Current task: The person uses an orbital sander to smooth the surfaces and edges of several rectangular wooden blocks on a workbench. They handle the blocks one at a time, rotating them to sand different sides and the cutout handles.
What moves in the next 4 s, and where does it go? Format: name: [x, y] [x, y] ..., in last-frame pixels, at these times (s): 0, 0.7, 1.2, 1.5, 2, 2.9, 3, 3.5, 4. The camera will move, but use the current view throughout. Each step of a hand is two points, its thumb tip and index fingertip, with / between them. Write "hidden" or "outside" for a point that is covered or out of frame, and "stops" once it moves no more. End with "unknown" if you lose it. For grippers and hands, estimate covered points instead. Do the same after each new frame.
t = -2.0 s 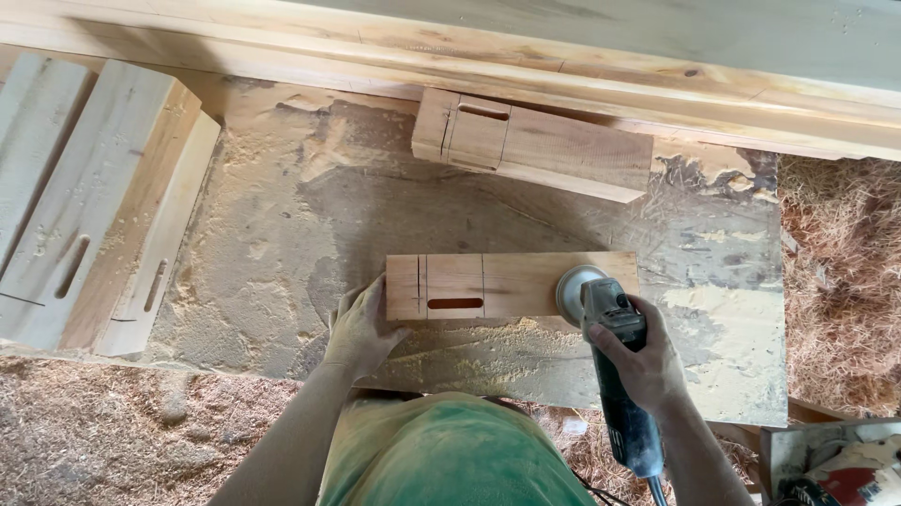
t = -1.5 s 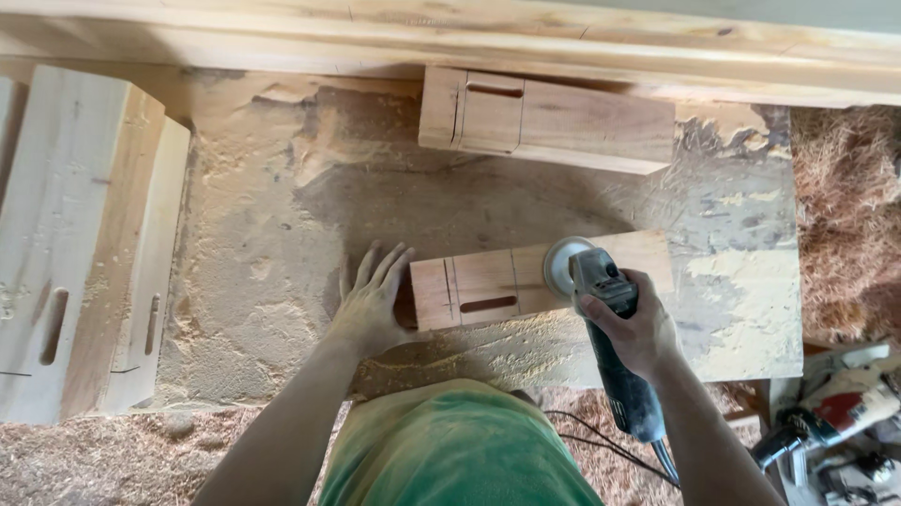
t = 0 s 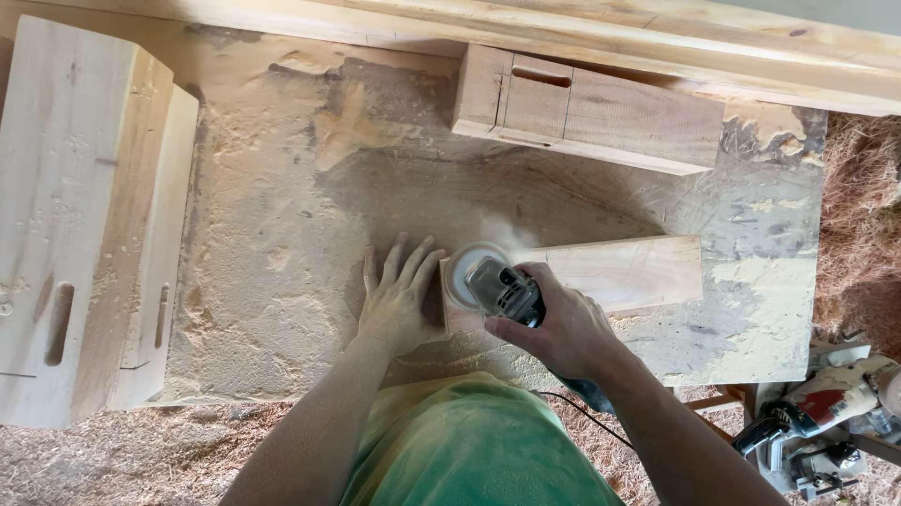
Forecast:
dark teal handheld disc sander: [528, 309] [591, 307] [645, 310] [676, 314] [682, 330] [702, 314] [699, 315] [638, 318] [547, 317]
slotted rectangular wooden block: [572, 284] [569, 280] [565, 281] [553, 283] [535, 285] [529, 280] [530, 280] [560, 276] [573, 273]
left hand: [449, 339]/[439, 251] [447, 339]/[439, 251] [449, 333]/[440, 247] [449, 327]/[439, 248] [441, 333]/[433, 248] [440, 321]/[427, 247] [439, 325]/[429, 250] [454, 326]/[438, 245] [450, 326]/[437, 241]
right hand: [487, 326]/[518, 276] [558, 314]/[590, 269] [612, 303]/[642, 268] [650, 296]/[674, 270] [675, 286]/[686, 286] [695, 272]/[701, 270] [696, 271]/[705, 270] [615, 290]/[640, 273] [515, 311]/[546, 279]

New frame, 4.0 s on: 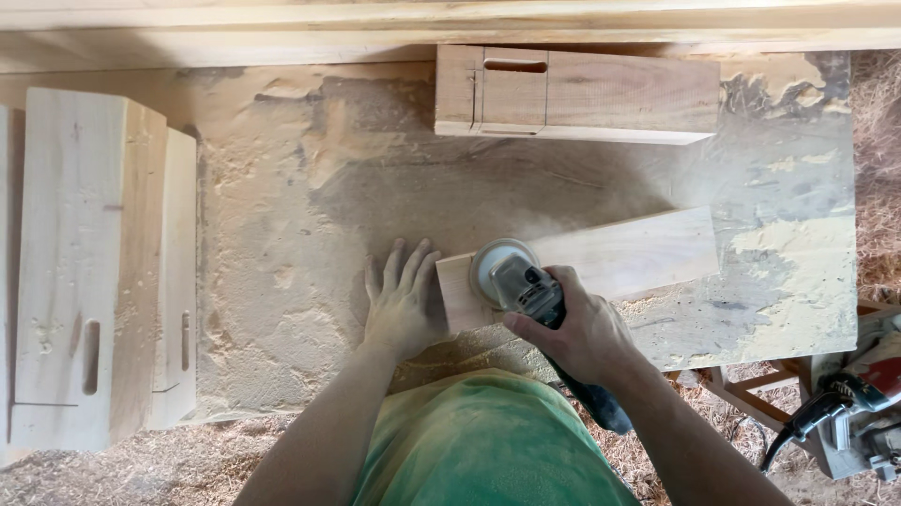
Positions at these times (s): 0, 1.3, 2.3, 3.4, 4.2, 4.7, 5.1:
dark teal handheld disc sander: [546, 320] [546, 344] [686, 321] [728, 315] [651, 323] [551, 329] [523, 340]
slotted rectangular wooden block: [577, 270] [576, 273] [569, 267] [536, 267] [576, 261] [586, 255] [583, 257]
right hand: [509, 318]/[546, 280] [510, 361]/[542, 306] [656, 303]/[683, 280] [714, 273]/[731, 269] [616, 297]/[651, 273] [512, 330]/[554, 288] [482, 352]/[523, 294]

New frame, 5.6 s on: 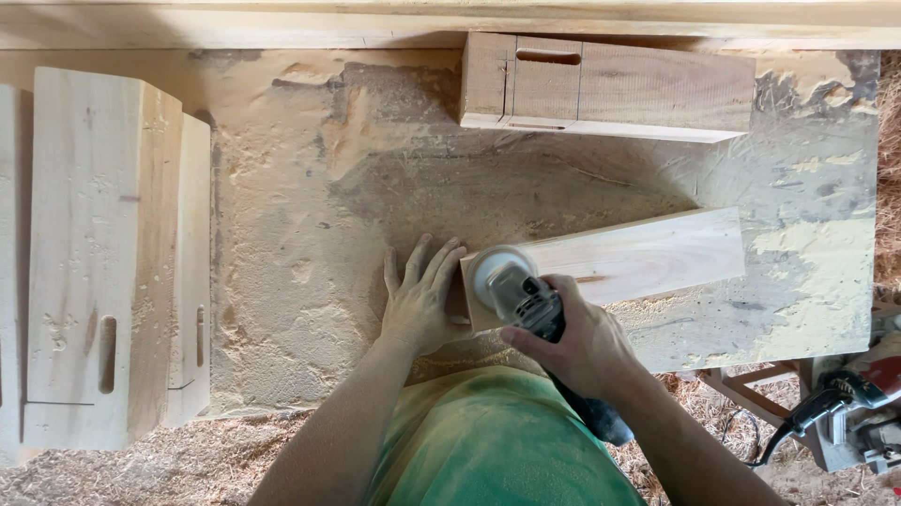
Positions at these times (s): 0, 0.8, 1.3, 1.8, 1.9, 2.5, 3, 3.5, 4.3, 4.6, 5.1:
dark teal handheld disc sander: [545, 326] [580, 327] [697, 324] [652, 325] [620, 321] [722, 321] [709, 360] [638, 351] [597, 348] [668, 352] [812, 339]
slotted rectangular wooden block: [602, 268] [601, 264] [580, 267] [569, 261] [566, 261] [580, 258] [593, 259] [608, 274] [601, 272] [599, 270] [580, 268]
left hand: [472, 337]/[461, 249] [473, 333]/[459, 243] [465, 329]/[452, 241] [464, 334]/[440, 238] [462, 341]/[434, 232] [526, 327]/[508, 219] [495, 322]/[489, 237] [499, 329]/[481, 271] [492, 326]/[480, 275] [491, 325]/[478, 273] [484, 325]/[465, 276]
right hand: [504, 331]/[547, 286] [543, 337]/[576, 287] [673, 302]/[701, 283] [628, 307]/[654, 284] [590, 316]/[614, 286] [713, 276]/[733, 267] [693, 342]/[705, 300] [605, 355]/[633, 292] [549, 350]/[592, 290] [631, 335]/[668, 286] [814, 286]/[817, 287]

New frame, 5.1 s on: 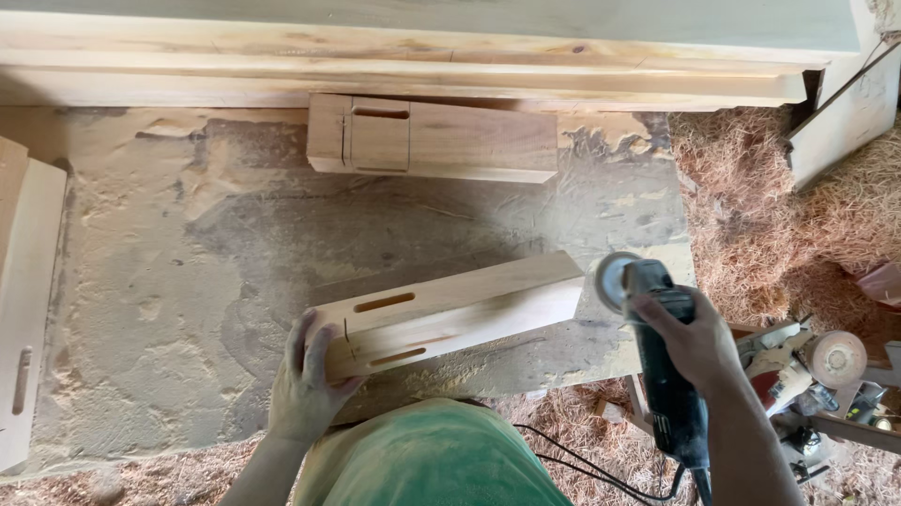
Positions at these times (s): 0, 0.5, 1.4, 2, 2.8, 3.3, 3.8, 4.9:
dark teal handheld disc sander: [664, 358] [611, 348] [507, 337] [626, 337] [576, 355] [572, 361] [594, 430] [585, 392]
slotted rectangular wooden block: [448, 315] [458, 290] [450, 279] [443, 280] [381, 314] [380, 313] [383, 303] [387, 320]
left hand: [364, 379]/[330, 329] [355, 360]/[331, 270] [339, 348]/[330, 262] [336, 348]/[318, 257] [396, 360]/[361, 274] [434, 344]/[426, 264] [430, 338]/[433, 255] [445, 338]/[438, 281]
right hand: [642, 305]/[666, 311] [596, 325]/[614, 295] [471, 348]/[502, 291] [609, 311]/[621, 289] [591, 293]/[553, 319] [580, 290]/[545, 320] [600, 367]/[561, 393] [602, 327]/[559, 358]

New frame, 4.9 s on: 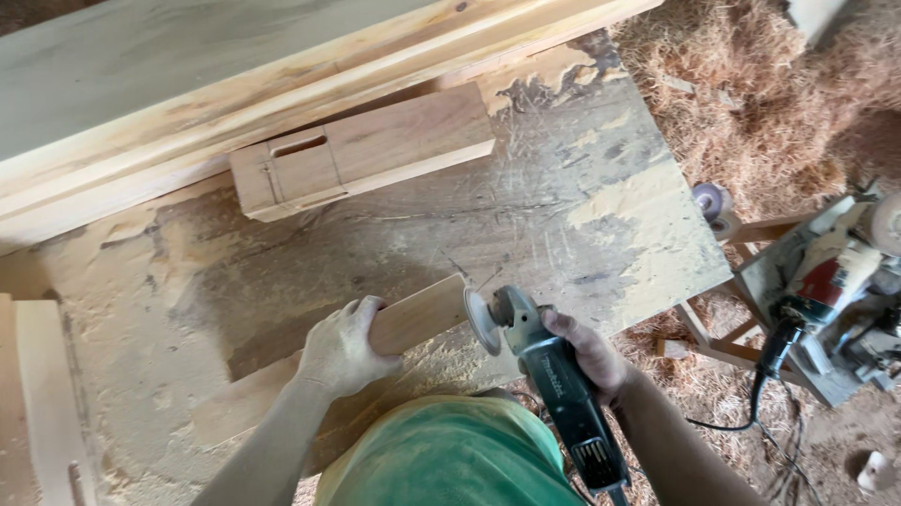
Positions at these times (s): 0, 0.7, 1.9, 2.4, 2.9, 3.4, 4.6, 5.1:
dark teal handheld disc sander: [553, 382] [558, 356] [574, 369] [524, 348] [556, 401] [590, 379] [532, 318] [546, 339]
slotted rectangular wooden block: [335, 360] [337, 363] [326, 379] [318, 369] [316, 374] [320, 377] [322, 387] outside
left hand: [399, 362]/[382, 304] [403, 364]/[359, 281] [387, 367]/[372, 307] [383, 365]/[361, 311] [375, 374]/[357, 315] [377, 378]/[352, 326] [341, 404]/[293, 363] outside
right hand: [553, 312]/[525, 350] [552, 285]/[528, 321] [575, 300]/[541, 328] [515, 282]/[498, 317] [550, 343]/[517, 357] [595, 336]/[579, 352] [525, 287]/[518, 278] unknown

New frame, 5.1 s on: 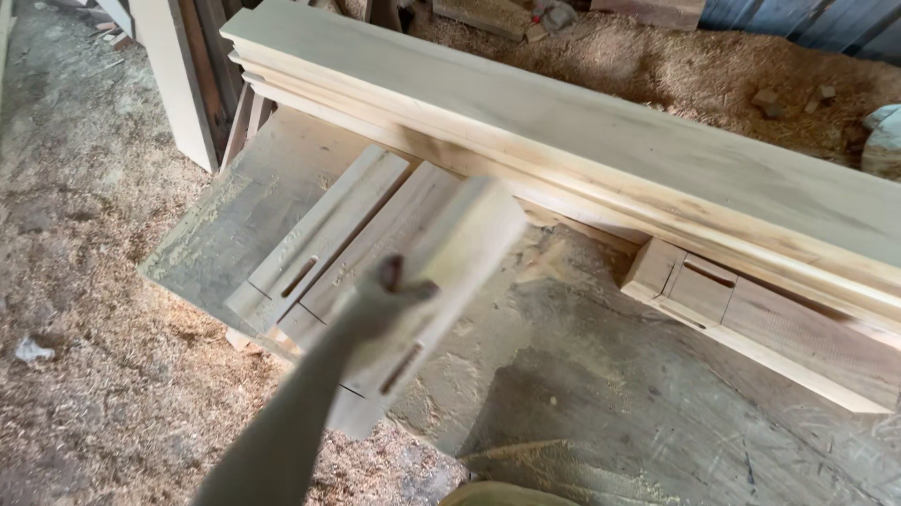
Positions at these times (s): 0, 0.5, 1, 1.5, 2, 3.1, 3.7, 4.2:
dark teal handheld disc sander: outside outside outside outside outside outside outside [600, 464]
slotted rectangular wooden block: [422, 302] [368, 195] [382, 223] stops
slotted rectangular wooden block: [763, 325] [763, 325] [763, 325] [814, 322] [756, 331] [678, 481] stops
left hand: [436, 294]/[410, 266] [372, 173]/[359, 164] [688, 286]/[715, 225] [730, 332]/[755, 262] [711, 355]/[761, 299] [543, 462]/[557, 375] [539, 458]/[565, 383] [540, 457]/[565, 386]

